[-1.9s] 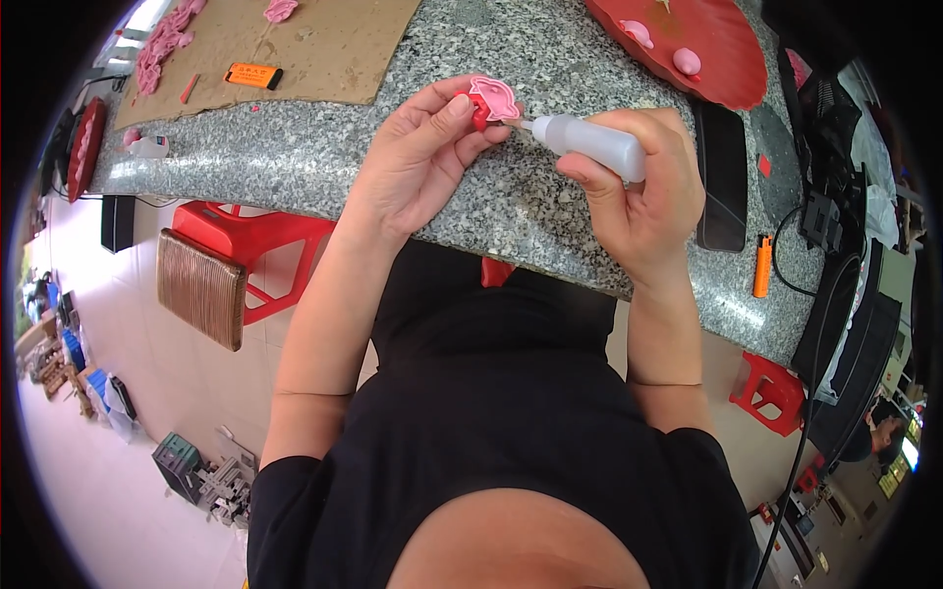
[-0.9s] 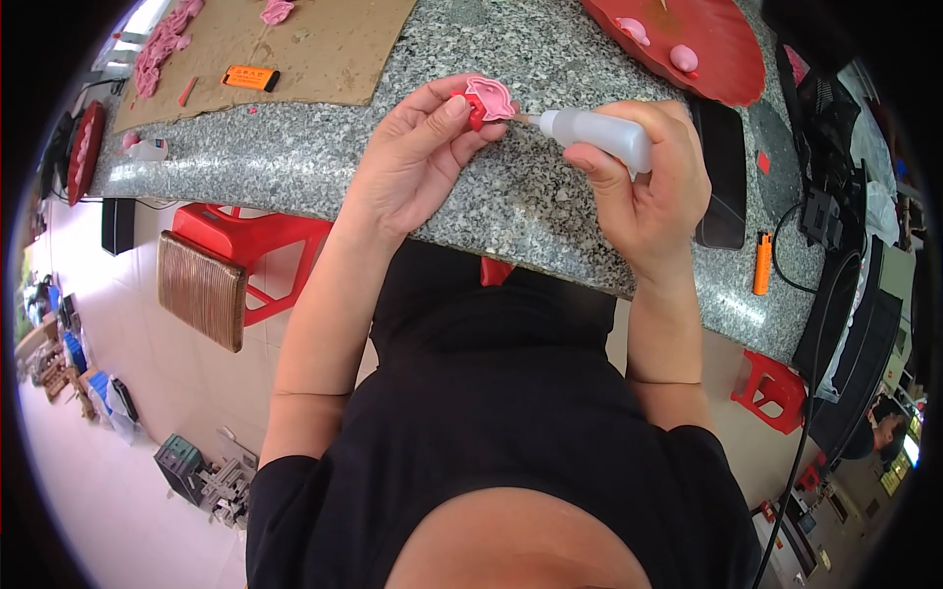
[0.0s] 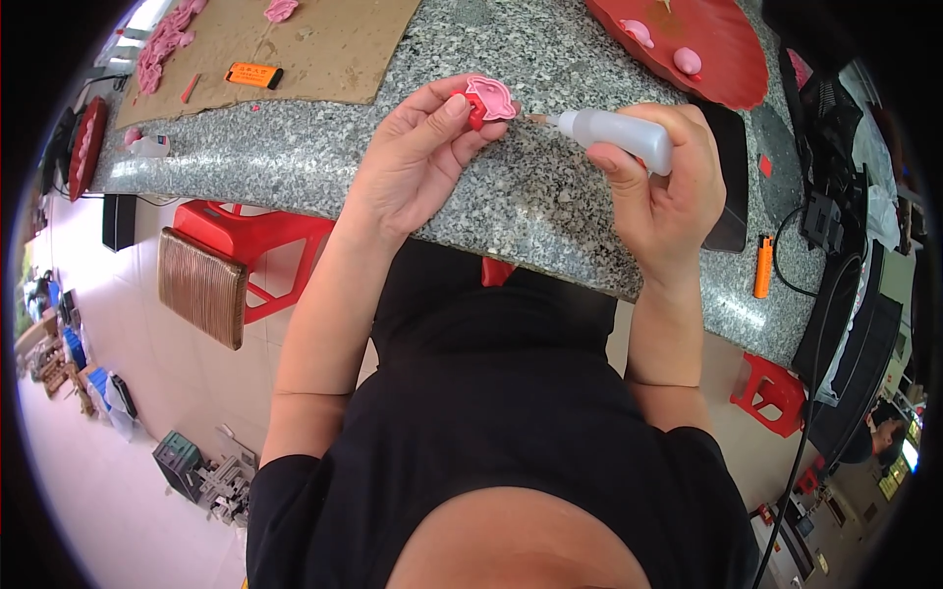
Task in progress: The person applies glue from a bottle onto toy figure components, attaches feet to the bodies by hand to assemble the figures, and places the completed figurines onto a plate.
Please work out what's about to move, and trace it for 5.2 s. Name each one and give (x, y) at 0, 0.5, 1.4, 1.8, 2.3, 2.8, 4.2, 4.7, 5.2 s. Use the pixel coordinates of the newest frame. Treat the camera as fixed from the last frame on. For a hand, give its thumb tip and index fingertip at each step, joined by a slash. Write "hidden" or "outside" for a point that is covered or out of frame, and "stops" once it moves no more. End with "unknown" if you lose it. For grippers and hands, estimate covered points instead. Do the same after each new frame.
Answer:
clear plastic glue bottle: (616, 135) (617, 134) (615, 127) (608, 118) (604, 116) (610, 118) (596, 127) (691, 79) (621, 71)
pink toy body half with red feet: (488, 100) (488, 100) (492, 105) (498, 109) (502, 117) (502, 116) (498, 111) (494, 105) (481, 90)
left hand: (455, 96)/(480, 81) (455, 94)/(480, 79) (455, 97)/(482, 85) (463, 99)/(493, 88) (468, 104)/(500, 95) (468, 103)/(501, 92) (452, 88)/(497, 91) (452, 85)/(493, 86) (437, 84)/(472, 70)
right hand: (575, 147)/(630, 112) (575, 146)/(629, 111) (573, 137)/(628, 102) (568, 130)/(621, 95) (560, 130)/(615, 93) (566, 131)/(620, 96) (558, 143)/(605, 107) (703, 99)/(700, 70) (601, 73)/(632, 56)

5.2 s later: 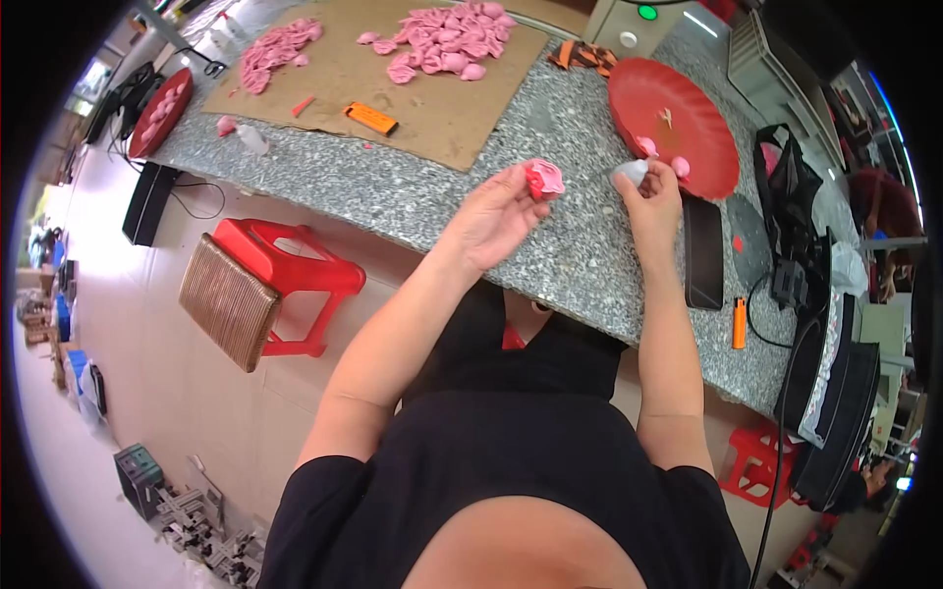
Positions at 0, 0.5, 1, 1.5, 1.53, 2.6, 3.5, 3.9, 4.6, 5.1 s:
pink toy body half with red feet: (544, 178) (491, 162) (491, 166) (500, 166) (509, 170) (581, 223) (576, 239) (570, 244) stops
rounded pink toy body half: hidden hidden (493, 43) (590, 208) (596, 210) (588, 214) (583, 240) (572, 244) stops
left hand: (517, 168)/(538, 163) (458, 163)/(484, 143) (460, 167)/(487, 149) (473, 167)/(496, 155) (483, 171)/(505, 160) (569, 220)/(582, 198) (575, 255)/(579, 221) (569, 260)/(567, 229) stops
right hand: (618, 175)/(639, 162) (514, 72)/(521, 53) (484, 53)/(496, 50) (609, 201)/(589, 195) (612, 205)/(594, 196) (591, 224)/(593, 197) (582, 261)/(589, 226) (572, 261)/(579, 230) stops

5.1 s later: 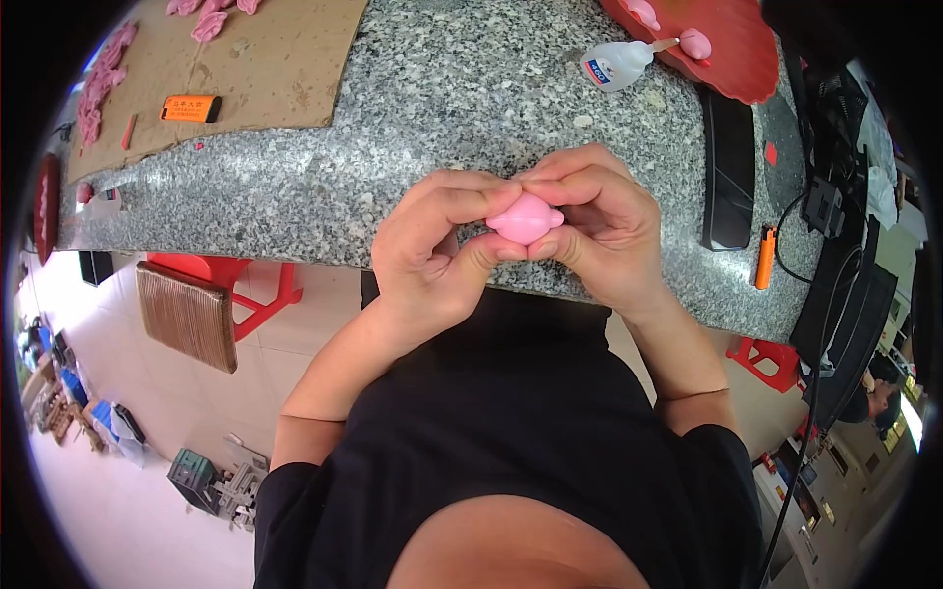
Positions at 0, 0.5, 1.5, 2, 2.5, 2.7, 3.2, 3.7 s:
pink toy body half with red feet: (523, 221) (522, 209) (530, 175) (525, 189) (534, 194) (536, 191) (525, 174) (523, 175)
rounded pink toy body half: (525, 219) (525, 206) (526, 172) (523, 182) stops
left hand: (522, 238)/(512, 193) (523, 234)/(514, 185) (511, 171)/(516, 188) (499, 180)/(508, 165) (510, 194)/(515, 177) (513, 191)/(517, 177) (508, 184)/(513, 146) (514, 187)/(514, 170)
right hand: (525, 244)/(531, 196) (531, 231)/(536, 192) (562, 154)/(535, 174) (556, 183)/(536, 185) (560, 187)/(540, 188) (560, 181)/(543, 187) (566, 161)/(542, 167) (559, 181)/(539, 175)

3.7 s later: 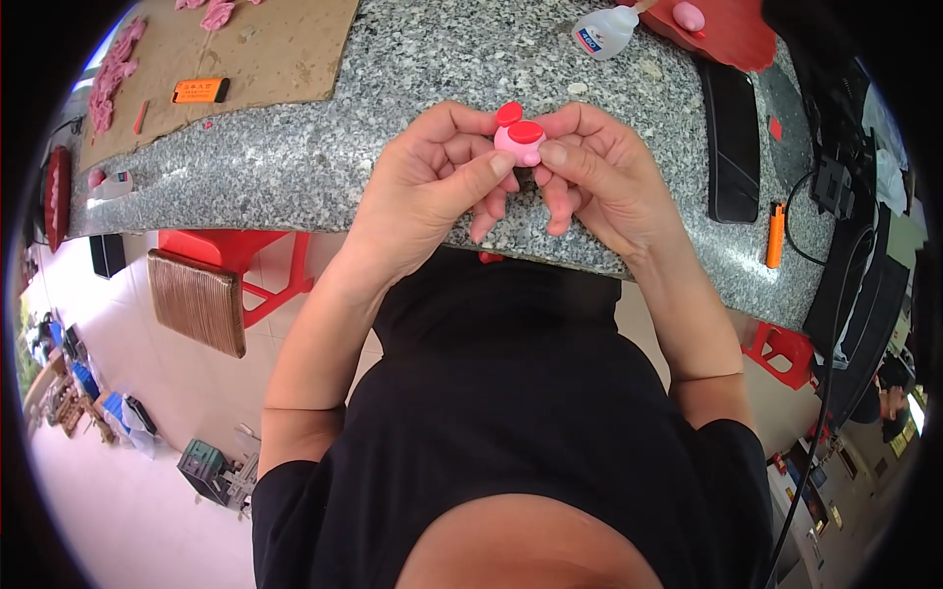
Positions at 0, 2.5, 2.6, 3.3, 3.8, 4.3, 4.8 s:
pink toy body half with red feet: (517, 137) (502, 160) (502, 159) (504, 158) (509, 150) (511, 171) (533, 138)
rounded pink toy body half: (519, 144) (504, 157) (503, 157) (510, 150) (519, 144) (521, 166) (526, 140)
left hand: (507, 148)/(509, 133) (495, 172)/(495, 132) (494, 172)/(495, 132) (460, 112)/(503, 127) (523, 182)/(504, 119) (496, 187)/(493, 141) (537, 172)/(507, 113)
right hand: (553, 141)/(533, 137) (513, 178)/(522, 157) (512, 178)/(523, 157) (534, 150)/(507, 109) (527, 166)/(517, 125) (524, 189)/(523, 151) (565, 134)/(527, 111)

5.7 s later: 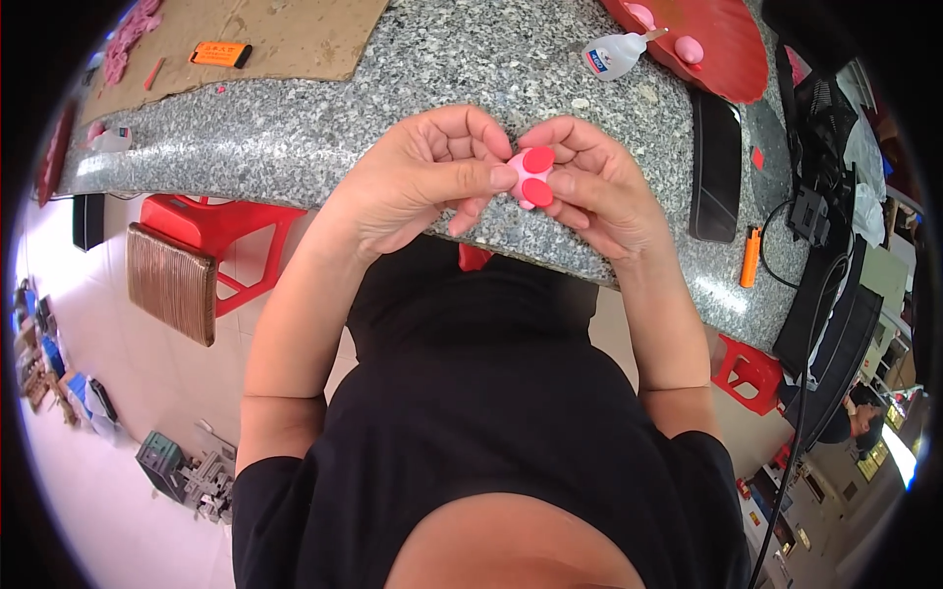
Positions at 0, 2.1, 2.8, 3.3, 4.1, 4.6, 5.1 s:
pink toy body half with red feet: (533, 177) (533, 181) (526, 143) (529, 141) (512, 138) (507, 145) (495, 138)
rounded pink toy body half: (528, 177) (527, 179) (526, 151) (529, 148) (513, 135) (508, 142) (499, 132)
right hand: (551, 168)/(524, 135) (545, 174)/(528, 144) (554, 142)/(527, 132) unknown

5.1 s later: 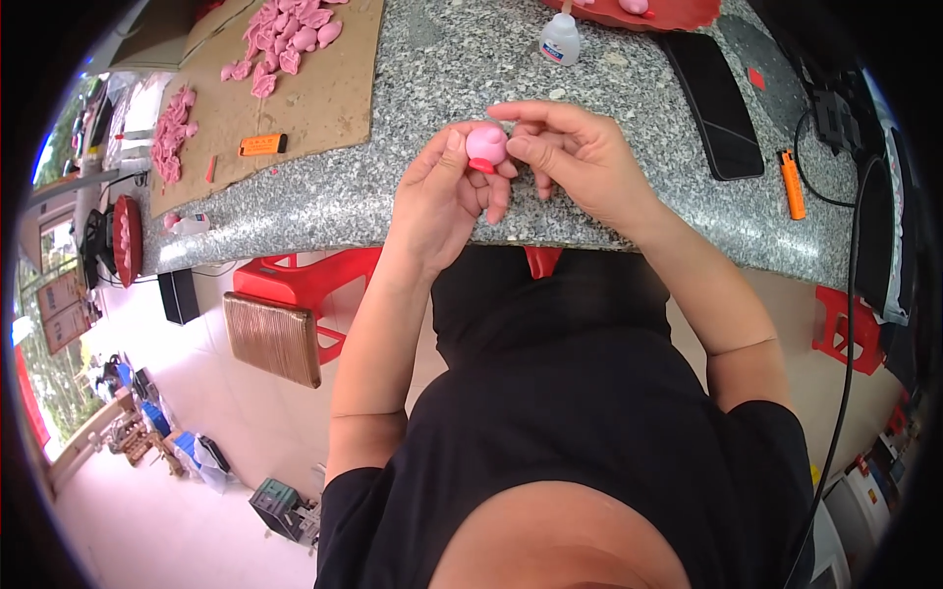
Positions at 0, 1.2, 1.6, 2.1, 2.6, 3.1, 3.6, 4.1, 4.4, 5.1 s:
pink toy body half with red feet: (485, 149) (520, 126) (530, 131) outside outside stops
rounded pink toy body half: (486, 143) (525, 125) (528, 126) outside outside stops
hollow pink toy body half: (190, 131) (190, 131) (190, 131) (190, 131) (190, 131) (184, 132) (228, 121) (248, 116) (355, 99) (503, 120)
red toy feet piece: hidden hidden hidden hidden hidden hidden outside outside (340, 21) (538, 116)
left hand: (452, 129)/(494, 130) (544, 140)/(508, 117) (556, 147)/(513, 111) (404, 92)/(394, 83) (212, 119)/(212, 119) (202, 119)/(197, 117) (218, 138)/(227, 107) (244, 118)/(250, 99) (342, 108)/(352, 70) (502, 123)/(508, 91)
right hand: (516, 137)/(495, 120) (547, 109)/(521, 104) (555, 107)/(527, 101) outside outside outside outside outside (335, 30)/(340, 14) (546, 102)/(523, 91)

